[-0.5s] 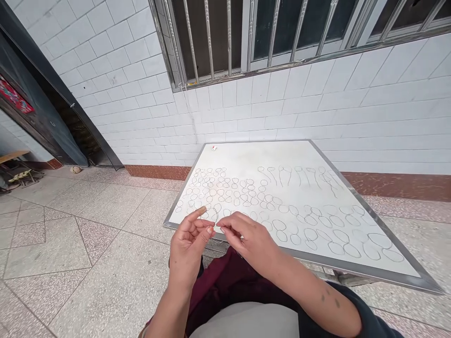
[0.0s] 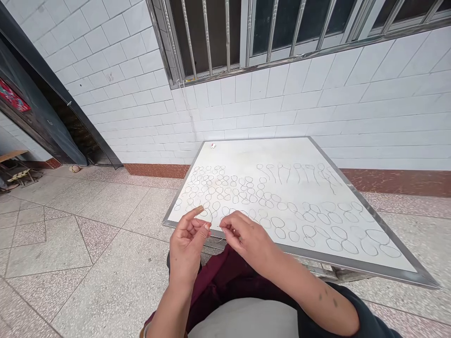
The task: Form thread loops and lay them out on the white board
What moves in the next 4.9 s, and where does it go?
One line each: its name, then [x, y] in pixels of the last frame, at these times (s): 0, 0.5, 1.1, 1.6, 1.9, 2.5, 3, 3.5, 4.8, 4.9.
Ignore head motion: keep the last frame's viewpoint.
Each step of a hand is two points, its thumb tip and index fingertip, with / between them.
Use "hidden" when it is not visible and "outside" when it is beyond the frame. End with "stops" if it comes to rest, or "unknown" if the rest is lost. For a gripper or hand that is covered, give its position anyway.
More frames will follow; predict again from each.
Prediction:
thin thread loop: [214, 229] [206, 241] [207, 242] [209, 247] [206, 244] [214, 260] [222, 263] [224, 255] [220, 243] [222, 243]
left hand: [208, 223]/[201, 208] [192, 218]/[181, 205] [195, 217]/[185, 204] [200, 222]/[192, 204] [194, 220]/[182, 205] [204, 226]/[189, 203] [219, 231]/[204, 207] [217, 233]/[208, 214] [219, 241]/[213, 223] [220, 243]/[214, 225]
right hand: [227, 229]/[222, 232] [222, 239]/[224, 241] [232, 251]/[226, 257] [220, 262]/[220, 268] [219, 260]/[219, 268] [228, 248]/[223, 257] [223, 231]/[222, 235] [221, 227]/[219, 232] [223, 232]/[225, 239] [225, 231]/[226, 238]

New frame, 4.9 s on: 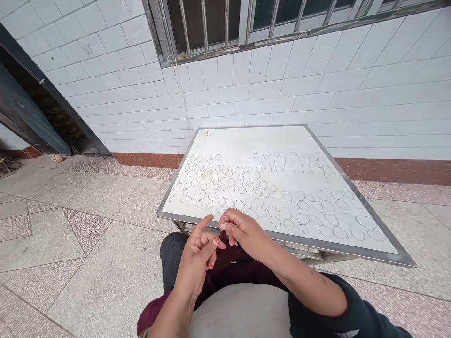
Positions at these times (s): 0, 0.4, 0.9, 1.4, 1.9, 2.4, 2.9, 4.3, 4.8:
thin thread loop: [219, 236] [223, 240] [214, 241] [211, 246] [210, 247] [210, 247] [203, 229] [204, 233] [206, 234]
left hand: [217, 236]/[211, 217] [223, 253]/[219, 233] [214, 228]/[206, 209] [215, 226]/[210, 210] [215, 227]/[208, 210] [206, 224]/[195, 208] [197, 221]/[189, 209] [204, 231]/[198, 213] [205, 232]/[196, 214]
right hand: [222, 223]/[224, 230] [232, 209]/[234, 216] [220, 216]/[222, 222] [217, 221]/[216, 229] [217, 221]/[218, 229] [209, 230]/[210, 225] [206, 233]/[204, 231] [210, 231]/[205, 234] [210, 232]/[206, 235]

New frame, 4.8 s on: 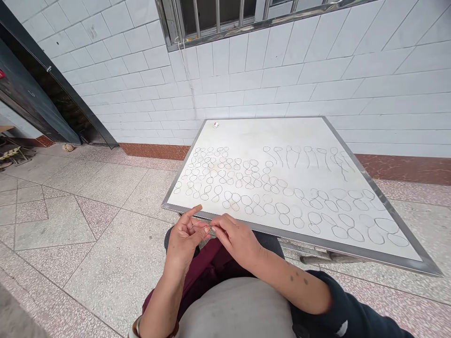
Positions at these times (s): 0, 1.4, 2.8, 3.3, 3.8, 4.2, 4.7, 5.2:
thin thread loop: [211, 229] [210, 233] [214, 233] [216, 242] [217, 246] [212, 254] [215, 247] [215, 241]
left hand: [210, 227]/[202, 207] [209, 225]/[203, 210] [213, 224]/[208, 208] [211, 228]/[203, 204] [220, 238]/[209, 211] [218, 239]/[212, 216] [218, 243]/[216, 223] [219, 239]/[215, 218]
right hand: [215, 227]/[211, 230] [214, 230]/[215, 236] [217, 230]/[216, 231] [216, 231]/[214, 230] [217, 225]/[219, 226] [219, 229]/[217, 230] [217, 234]/[217, 236] [221, 233]/[222, 242]

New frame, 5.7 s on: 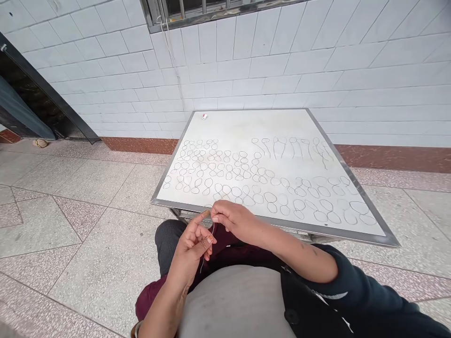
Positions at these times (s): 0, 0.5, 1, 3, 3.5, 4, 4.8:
thin thread loop: [212, 233] [215, 223] [213, 224] [296, 146] [292, 143] stops
left hand: [213, 235]/[208, 212] [219, 235]/[211, 217] [227, 232]/[211, 213] unknown
right hand: [216, 216]/[218, 222] [222, 202]/[223, 206] [221, 208]/[222, 210] [302, 148]/[306, 147] [304, 148]/[308, 146] [264, 160]/[261, 164] [221, 153]/[222, 154]

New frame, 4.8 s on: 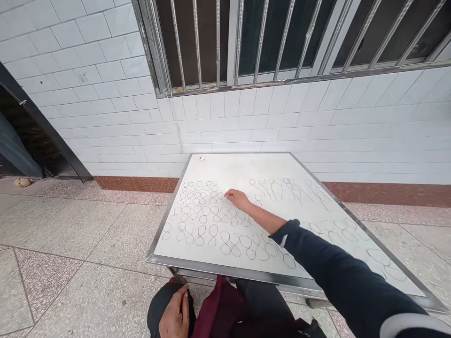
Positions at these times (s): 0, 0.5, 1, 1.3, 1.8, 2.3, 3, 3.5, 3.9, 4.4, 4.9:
thin thread loop: [222, 186] [216, 186] [213, 190] [208, 245] [225, 286] [248, 272] [253, 285] [259, 308] [262, 322] [269, 315] [262, 304]
right hand: [225, 197]/[226, 198] [214, 188]/[217, 186] [216, 196]/[216, 199] [211, 243]/[216, 246] [229, 276]/[226, 272] [247, 258]/[244, 259] [270, 251]/[254, 248] [273, 283]/[258, 291] [276, 302]/[272, 313] [287, 296]/[287, 307] [281, 287]/[271, 295]

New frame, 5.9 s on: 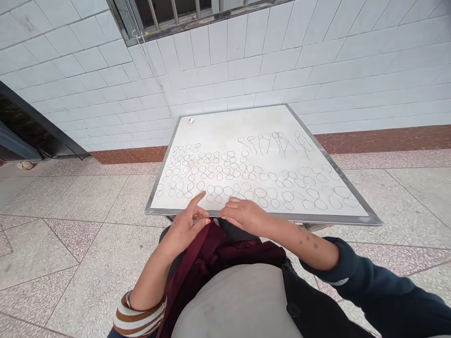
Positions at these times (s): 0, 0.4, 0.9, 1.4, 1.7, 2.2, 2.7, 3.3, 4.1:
thin thread loop: [214, 218] [207, 212] [210, 234] [213, 240] [214, 241] [213, 242] [208, 245] [205, 250] [202, 245]
left hand: [205, 221]/[203, 196] [198, 211]/[189, 200] [204, 213]/[200, 205] [209, 220]/[206, 212] [209, 220]/[206, 212] [207, 219]/[205, 213] [208, 220]/[193, 203] [210, 223]/[195, 205] [199, 218]/[187, 207]
right hand: [225, 216]/[222, 221] [217, 214]/[212, 216] [210, 211]/[207, 208] [204, 204]/[200, 202] [201, 209]/[199, 206] [201, 214]/[197, 210] [202, 216]/[195, 211] [203, 220]/[200, 226] [202, 215]/[199, 214]

